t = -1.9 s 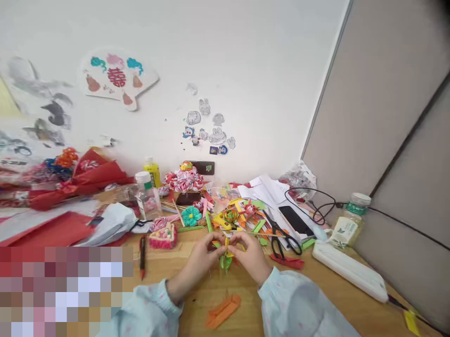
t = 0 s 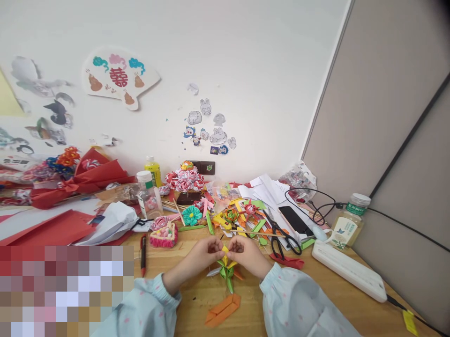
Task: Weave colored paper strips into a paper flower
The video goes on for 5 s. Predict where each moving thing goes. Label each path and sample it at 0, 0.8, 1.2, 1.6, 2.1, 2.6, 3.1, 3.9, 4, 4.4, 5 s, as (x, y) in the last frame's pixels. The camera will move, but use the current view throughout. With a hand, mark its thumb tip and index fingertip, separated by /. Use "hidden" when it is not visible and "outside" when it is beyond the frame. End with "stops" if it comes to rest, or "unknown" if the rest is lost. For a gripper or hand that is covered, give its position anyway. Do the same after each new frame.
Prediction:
right hand: (225, 254)/(229, 251) (228, 254)/(225, 252) (226, 254)/(226, 253) (229, 256)/(226, 253) (229, 258)/(227, 255) (228, 261)/(228, 256) (228, 259)/(229, 256) (228, 258)/(223, 256) (228, 259)/(222, 258) stops

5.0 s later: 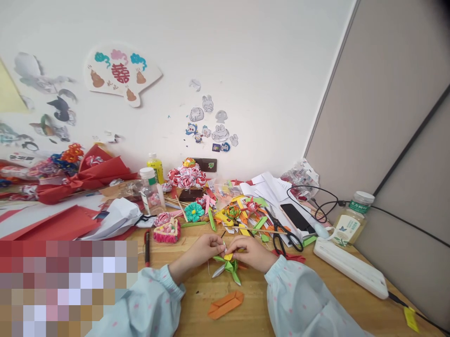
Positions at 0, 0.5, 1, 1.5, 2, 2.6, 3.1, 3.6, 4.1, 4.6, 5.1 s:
multicolored folded paper flower: (229, 263) (229, 262) (229, 262) (229, 261) (229, 261) (229, 261) (229, 261) (229, 261) (229, 262) (228, 259) (233, 247)
left hand: (230, 247)/(225, 252) (230, 248)/(225, 253) (230, 246)/(225, 250) (231, 246)/(224, 251) (230, 245)/(224, 251) (229, 245)/(224, 249) (230, 245)/(223, 250) (230, 247)/(224, 250) (231, 247)/(225, 251) (230, 243)/(224, 247) (229, 237)/(225, 241)
right hand: (228, 256)/(224, 257) (228, 254)/(223, 257) (229, 254)/(221, 252) (234, 253)/(222, 257) (234, 252)/(221, 253) (234, 253)/(222, 256) (236, 254)/(222, 256) (238, 255)/(222, 258) (237, 256)/(222, 259) (239, 255)/(221, 247) (237, 238)/(237, 234)

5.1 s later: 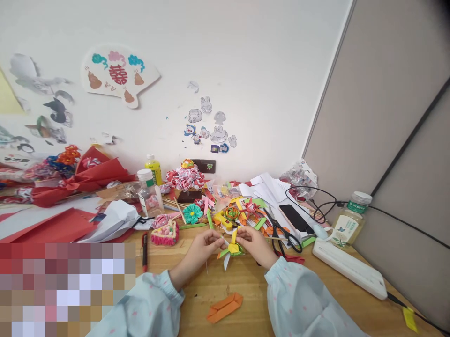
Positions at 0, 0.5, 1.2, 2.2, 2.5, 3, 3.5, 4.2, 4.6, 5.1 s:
multicolored folded paper flower: (232, 249) (228, 255) (229, 252) (228, 262) stops
left hand: (228, 239)/(224, 243) (228, 245)/(226, 248) (228, 244)/(228, 243) (230, 242)/(229, 253) (229, 239)/(227, 250) (231, 247)/(225, 254) (232, 255)/(226, 252) (231, 254)/(223, 256) (230, 255)/(225, 258) (229, 254)/(224, 260)
right hand: (236, 239)/(236, 235) (230, 245)/(229, 244) (230, 244)/(233, 241) (229, 252)/(235, 247) (227, 250)/(234, 247) (226, 252)/(233, 249) (226, 254)/(232, 251) (227, 255)/(231, 253) (228, 254)/(231, 254) (228, 254)/(230, 250)

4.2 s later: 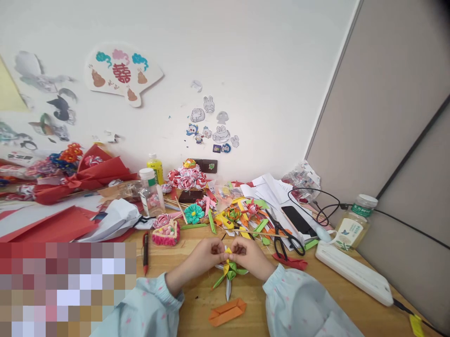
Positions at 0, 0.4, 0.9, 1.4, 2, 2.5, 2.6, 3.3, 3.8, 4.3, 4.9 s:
left hand: (232, 255)/(224, 257) (232, 257)/(226, 259) (231, 256)/(225, 262) (230, 254)/(227, 263) (229, 255)/(227, 262) (228, 255)/(226, 263) (228, 252)/(226, 258) (229, 249)/(229, 255) (230, 245)/(224, 250) stops
right hand: (228, 256)/(232, 255) (229, 256)/(232, 256) (230, 255)/(232, 252) (230, 256)/(234, 255) (230, 255)/(230, 255) (231, 255)/(231, 257) (230, 254)/(229, 256) (228, 253)/(226, 248) (229, 251)/(227, 251) (227, 251)/(227, 253) (227, 255)/(224, 254)

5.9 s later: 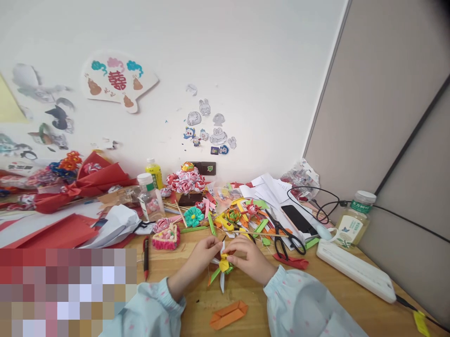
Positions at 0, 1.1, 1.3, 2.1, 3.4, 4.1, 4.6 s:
multicolored folded paper flower: (224, 264) (224, 265) (224, 265) (224, 265) (224, 261) (229, 255) (229, 260)
right hand: (224, 258)/(221, 255) (224, 259)/(220, 259) (224, 258)/(220, 258) (226, 254)/(221, 262) (228, 251)/(221, 255) (231, 243)/(234, 241) (231, 249)/(229, 246)

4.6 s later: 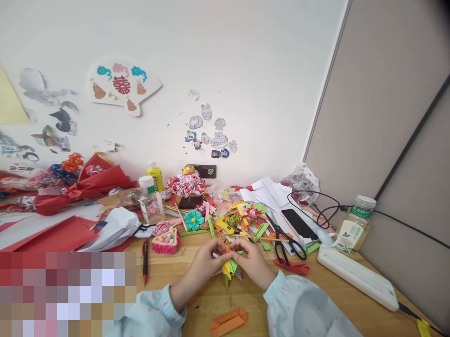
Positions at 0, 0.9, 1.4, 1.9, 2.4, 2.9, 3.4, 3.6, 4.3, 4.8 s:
multicolored folded paper flower: (229, 265) (229, 263) (230, 260) (230, 259) (230, 260) (229, 265) (226, 272) stops
left hand: (234, 253)/(227, 253) (230, 252)/(227, 255) (229, 253)/(229, 254) (229, 252)/(230, 252) (228, 251)/(228, 253) (230, 251)/(227, 254) (230, 255)/(226, 259) (230, 257)/(227, 260) stops
right hand: (231, 253)/(229, 250) (228, 253)/(229, 251) (231, 252)/(228, 251) (232, 251)/(229, 246) (231, 251)/(230, 250) (229, 253)/(233, 258) stops

